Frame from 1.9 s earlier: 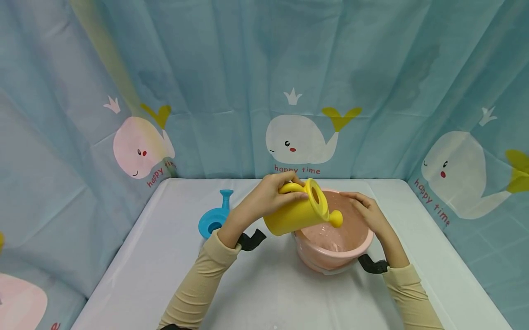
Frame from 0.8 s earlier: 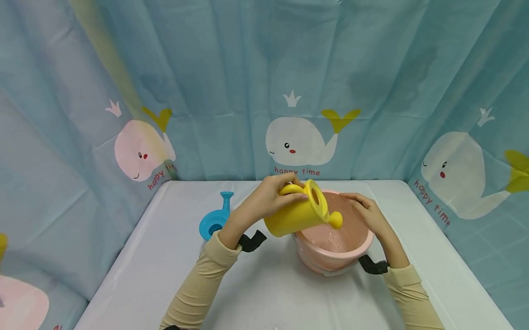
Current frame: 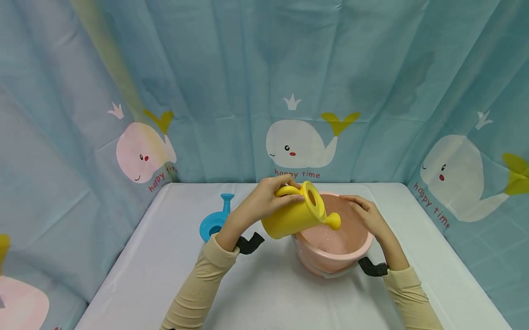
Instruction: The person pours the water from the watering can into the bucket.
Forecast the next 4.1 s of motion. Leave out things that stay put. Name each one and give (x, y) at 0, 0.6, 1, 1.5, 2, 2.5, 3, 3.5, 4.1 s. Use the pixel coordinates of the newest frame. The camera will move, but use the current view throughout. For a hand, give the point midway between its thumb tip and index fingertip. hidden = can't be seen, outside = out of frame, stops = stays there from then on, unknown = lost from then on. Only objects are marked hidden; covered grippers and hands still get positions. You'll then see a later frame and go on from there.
yellow watering can: (294, 211) (292, 211) (288, 212) (281, 209) (278, 203) (270, 203) (266, 201) (264, 199) (259, 201)
left hand: (295, 198) (293, 197) (290, 196) (288, 194) (290, 193) (277, 191) (271, 191) (268, 191) (258, 190)

